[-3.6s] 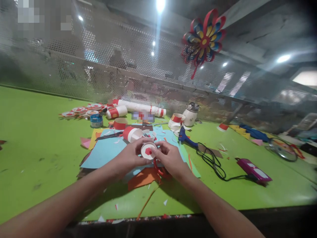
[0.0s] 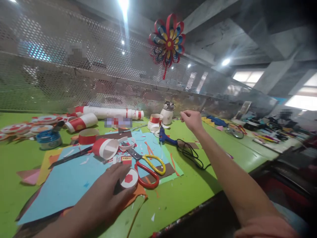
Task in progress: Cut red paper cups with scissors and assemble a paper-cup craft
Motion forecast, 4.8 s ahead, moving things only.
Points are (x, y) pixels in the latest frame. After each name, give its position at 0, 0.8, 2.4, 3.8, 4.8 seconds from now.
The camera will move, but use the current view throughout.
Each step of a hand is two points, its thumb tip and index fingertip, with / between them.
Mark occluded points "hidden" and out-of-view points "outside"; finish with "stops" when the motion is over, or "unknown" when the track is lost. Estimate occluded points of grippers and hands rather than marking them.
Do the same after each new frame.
silver-white pen: hidden hidden (167, 117) (151, 166) (153, 169)
left hand: (132, 185)/(134, 170) (130, 183)/(132, 169) (127, 185)/(129, 170) (128, 189)/(125, 169) (122, 187)/(122, 172)
right hand: (178, 113)/(179, 112) (168, 125)/(168, 124) (159, 121)/(153, 119) (136, 170)/(135, 175) (135, 175)/(134, 180)

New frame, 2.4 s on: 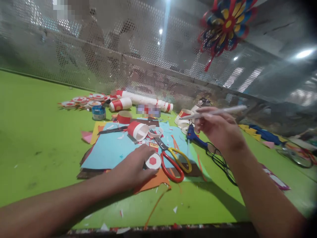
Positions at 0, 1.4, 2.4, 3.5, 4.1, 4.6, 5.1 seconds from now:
silver-white pen: (214, 112) (182, 161) (184, 164) stops
left hand: (154, 169)/(158, 157) (154, 173)/(152, 155) (149, 169)/(150, 156) (152, 168)/(153, 154) stops
right hand: (202, 115)/(195, 112) (165, 158)/(163, 163) (163, 163)/(162, 168) stops

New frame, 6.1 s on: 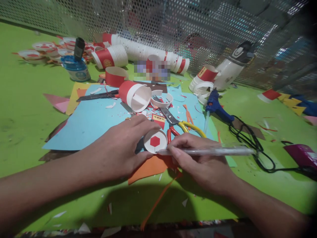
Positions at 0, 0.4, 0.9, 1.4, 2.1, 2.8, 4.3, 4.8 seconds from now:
white paper cup base with red hexagon: (155, 141) (156, 140) (160, 144) (162, 142) (165, 143) (158, 141) (154, 140) (154, 140)
silver-white pen: (204, 152) (209, 145) (211, 146) (212, 150) (221, 150) (243, 140) (202, 148) (202, 149)
left hand: (154, 151)/(161, 131) (154, 150)/(161, 130) (160, 155)/(169, 127) (164, 155)/(173, 129) (166, 158)/(178, 132) (160, 152)/(168, 122) (156, 151)/(161, 126) (154, 152)/(161, 127)
right hand: (171, 150)/(168, 156) (176, 141)/(175, 149) (181, 131)/(174, 126) (173, 145)/(177, 136) (180, 142)/(183, 137) (199, 132)/(184, 128) (169, 143)/(168, 150) (170, 144)/(168, 151)

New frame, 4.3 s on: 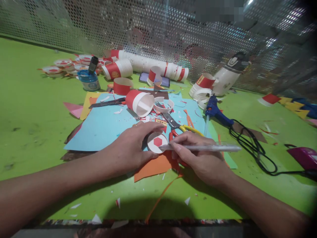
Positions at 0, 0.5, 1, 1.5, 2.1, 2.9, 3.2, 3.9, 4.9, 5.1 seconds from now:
left hand: (159, 152)/(163, 129) (158, 153)/(164, 130) (160, 151)/(164, 130) (160, 151)/(164, 130) (160, 151)/(165, 130) (163, 150)/(166, 130) (162, 150)/(167, 131) (163, 152)/(168, 133) (165, 151)/(170, 135) (164, 153)/(169, 136)
right hand: (171, 143)/(170, 150) (172, 145)/(171, 151) (172, 143)/(170, 150) (172, 143)/(171, 150) (172, 144)/(172, 152) (172, 146)/(172, 154) (173, 145)/(171, 153) (174, 151)/(173, 157) stops

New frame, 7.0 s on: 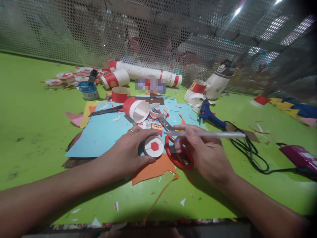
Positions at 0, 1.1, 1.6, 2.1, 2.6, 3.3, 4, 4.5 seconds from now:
silver-white pen: (206, 134) (195, 144) (195, 148) (197, 152) stops
left hand: (155, 155)/(158, 135) (152, 160)/(157, 149) (153, 158)/(156, 142) stops
right hand: (185, 130)/(174, 130) (173, 147)/(174, 148) (172, 151)/(172, 153) (171, 152)/(170, 156) (170, 153)/(170, 157) (169, 153)/(169, 158) (169, 151)/(170, 158) (170, 152)/(171, 159)

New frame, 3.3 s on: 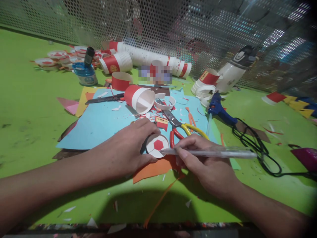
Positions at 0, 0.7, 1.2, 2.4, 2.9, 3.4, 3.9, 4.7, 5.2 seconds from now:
left hand: (154, 154)/(157, 140) (156, 155)/(159, 139) (156, 155)/(159, 139) (156, 155)/(159, 139) (156, 155)/(160, 139) (157, 154)/(162, 137) stops

